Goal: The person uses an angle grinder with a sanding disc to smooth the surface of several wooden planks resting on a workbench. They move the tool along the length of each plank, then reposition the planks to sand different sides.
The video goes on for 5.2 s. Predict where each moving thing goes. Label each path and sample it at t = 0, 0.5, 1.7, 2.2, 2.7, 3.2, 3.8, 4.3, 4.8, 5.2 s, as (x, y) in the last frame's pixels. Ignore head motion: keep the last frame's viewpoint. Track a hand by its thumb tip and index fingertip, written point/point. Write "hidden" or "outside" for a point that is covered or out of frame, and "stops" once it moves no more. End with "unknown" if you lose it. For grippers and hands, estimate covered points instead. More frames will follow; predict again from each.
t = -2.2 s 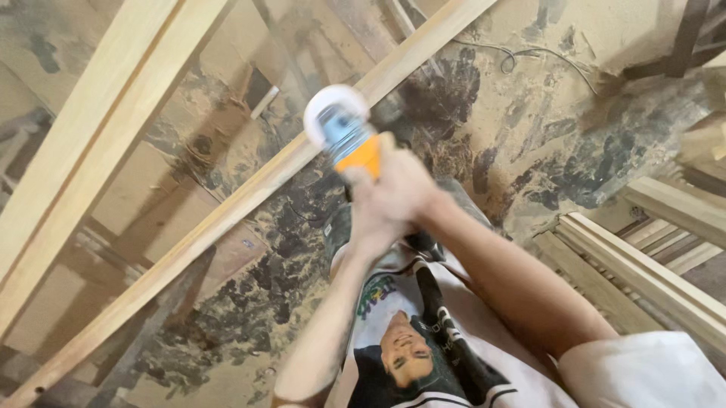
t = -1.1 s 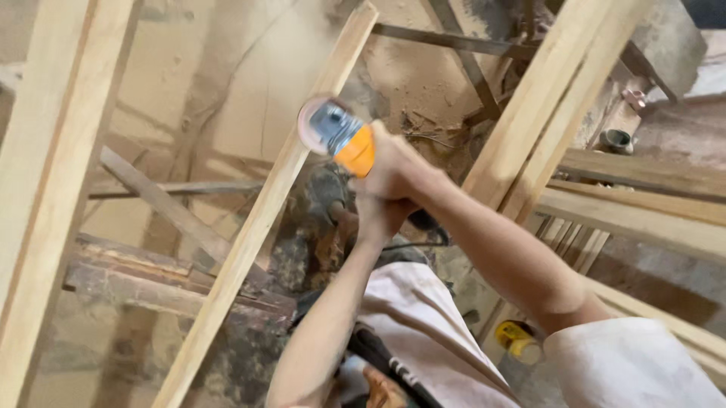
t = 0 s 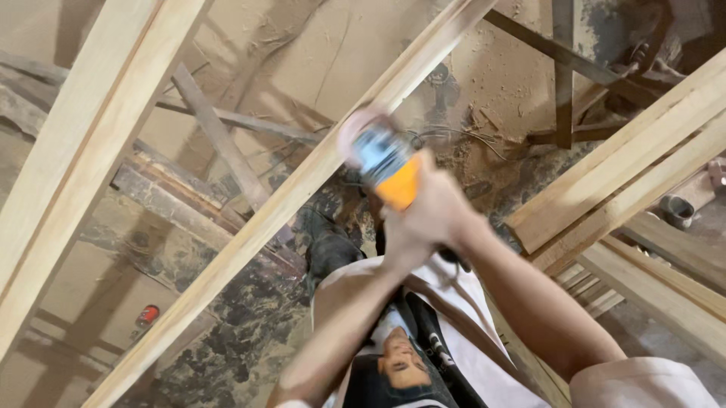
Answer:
orange and black angle grinder: (399, 185) (483, 103) (561, 39) (455, 218) (351, 366) (338, 392) (296, 361) outside outside outside
long narrow wooden plank: (153, 346) (153, 346) (153, 346) (153, 345) (124, 302) (139, 284) (129, 267) (102, 319) (96, 285) (96, 285)
left hand: (450, 229)/(432, 194) (533, 171)/(514, 135) (567, 123)/(536, 66) (200, 331)/(159, 335) (151, 330)/(87, 312) (113, 345)/(103, 305) (89, 338)/(52, 334) outside outside outside
right hand: (390, 202)/(410, 168) (466, 133)/(496, 86) (529, 51)/(550, 15) (443, 222)/(450, 198) (340, 375)/(351, 345) (328, 398)/(335, 373) (284, 369)/(289, 341) outside outside outside

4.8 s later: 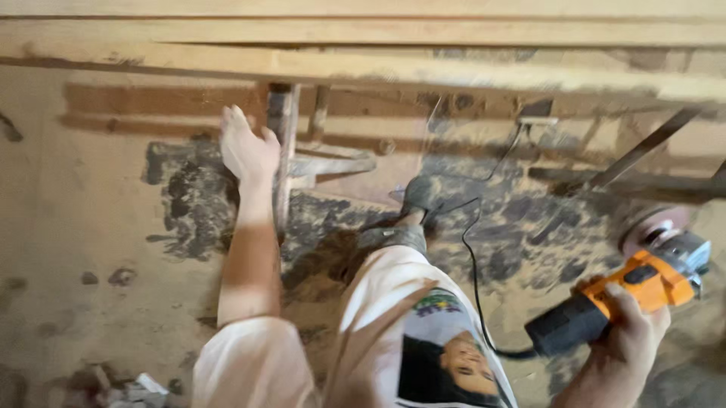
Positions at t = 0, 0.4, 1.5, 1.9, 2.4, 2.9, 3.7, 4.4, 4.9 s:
orange and black angle grinder: (627, 287) (536, 354) (51, 82) outside outside (8, 97) outside (83, 120) (168, 124)
left hand: (264, 125)/(230, 102) (232, 233)/(219, 215) (91, 201)/(70, 110) outside outside (10, 153)/(37, 123) outside/(13, 137) (66, 182)/(99, 140) (126, 183)/(169, 137)
right hand: (613, 291)/(631, 269) (521, 351)/(561, 339) (38, 105)/(49, 54) outside outside outside outside (49, 101)/(84, 110) (161, 107)/(177, 112)

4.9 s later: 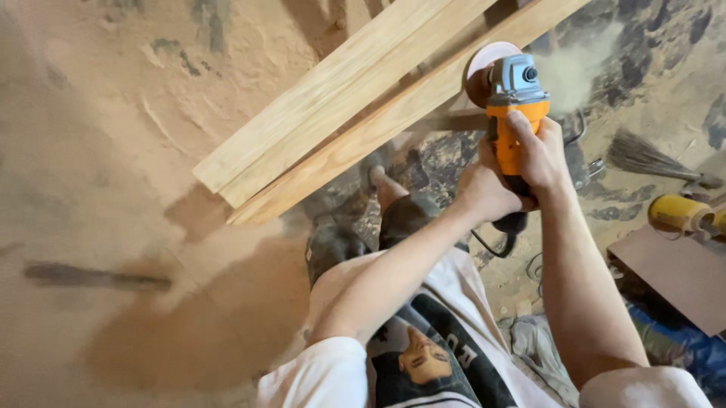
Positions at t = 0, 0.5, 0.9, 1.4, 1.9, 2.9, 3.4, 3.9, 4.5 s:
orange and black angle grinder: (514, 127) (370, 194) (292, 232) (405, 186) (551, 89) (418, 169) (551, 91) (668, 20) (468, 117)
long narrow wooden plank: (454, 76) (454, 76) (454, 76) (454, 76) (454, 76) (457, 70) (447, 81) (500, 41) (497, 41)
left hand: (536, 203)/(492, 143) (420, 256)/(378, 201) (368, 273)/(337, 240) (451, 250)/(418, 205) (581, 168)/(541, 113) (293, 194)/(275, 175) (312, 188)/(288, 166) (362, 140)/(346, 124) (365, 145)/(345, 118)
right hand: (511, 114)/(502, 112) (352, 198)/(362, 178) (267, 256)/(294, 224) (381, 194)/(394, 176) (547, 70)/(537, 79) (410, 195)/(437, 162) (529, 110)/(560, 78) (639, 35)/(652, 10) (458, 146)/(495, 106)

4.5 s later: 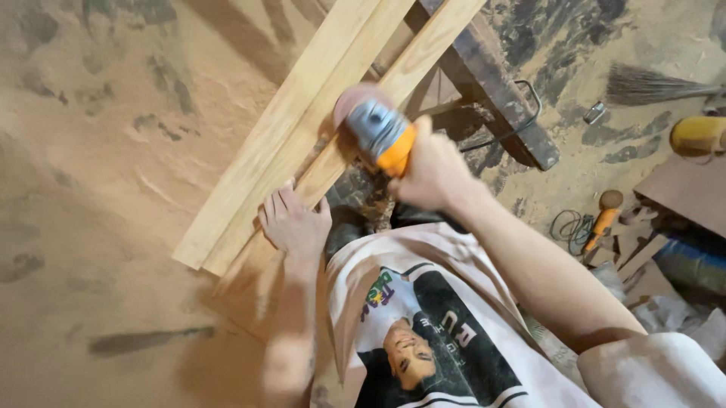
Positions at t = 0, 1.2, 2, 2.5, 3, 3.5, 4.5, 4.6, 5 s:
orange and black angle grinder: (397, 152) outside (496, 67) outside outside outside outside outside outside
long narrow wooden plank: (417, 59) (454, 24) outside outside outside outside outside outside outside
left hand: (319, 194)/(290, 179) (347, 151)/(333, 141) (354, 158)/(333, 137) (412, 89)/(391, 72) (400, 88)/(380, 78) (406, 87)/(384, 70) (479, 13)/(452, 3) outside outside
right hand: (396, 181)/(420, 135) outside (484, 98)/(520, 51) outside outside outside outside outside outside

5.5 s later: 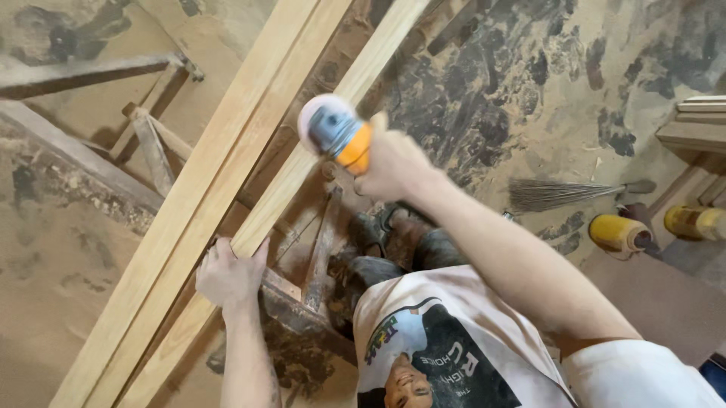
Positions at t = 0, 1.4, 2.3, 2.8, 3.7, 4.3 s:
orange and black angle grinder: (355, 151) (399, 96) (445, 56) outside outside outside
long narrow wooden plank: (361, 77) (329, 135) (357, 91) (414, 15) (396, 41) (399, 43)
left hand: (266, 236)/(234, 246) (268, 238)/(237, 239) (288, 223)/(251, 222) (387, 68)/(355, 63) (374, 79)/(353, 77) (371, 86)/(350, 90)
right hand: (366, 176)/(383, 133) (392, 126)/(418, 77) (444, 90)/(466, 42) outside outside outside

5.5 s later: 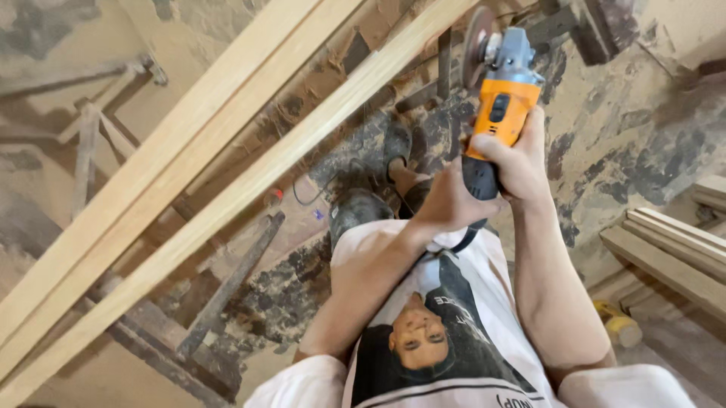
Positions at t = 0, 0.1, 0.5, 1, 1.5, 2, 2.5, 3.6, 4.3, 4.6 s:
orange and black angle grinder: (499, 113) (486, 120) (399, 134) (534, 31) (405, 107) outside outside outside outside outside
long narrow wooden plank: (284, 154) (284, 154) (290, 149) (306, 138) (306, 143) (336, 126) (366, 98) (352, 101) (418, 40) (418, 38)
left hand: (501, 199)/(486, 170) (490, 208)/(481, 181) (300, 173)/(259, 139) (295, 161)/(272, 158) (292, 167)/(269, 159) (275, 181)/(264, 163) (334, 132)/(308, 132) (350, 120)/(319, 117) (404, 63)/(389, 39) (412, 62)/(394, 34)
right hand: (478, 137)/(500, 103) (462, 153)/(475, 109) (395, 163)/(420, 126) (502, 63)/(554, 20) (401, 136)/(433, 89) (565, 7)/outside outside outside outside (565, 1)/outside

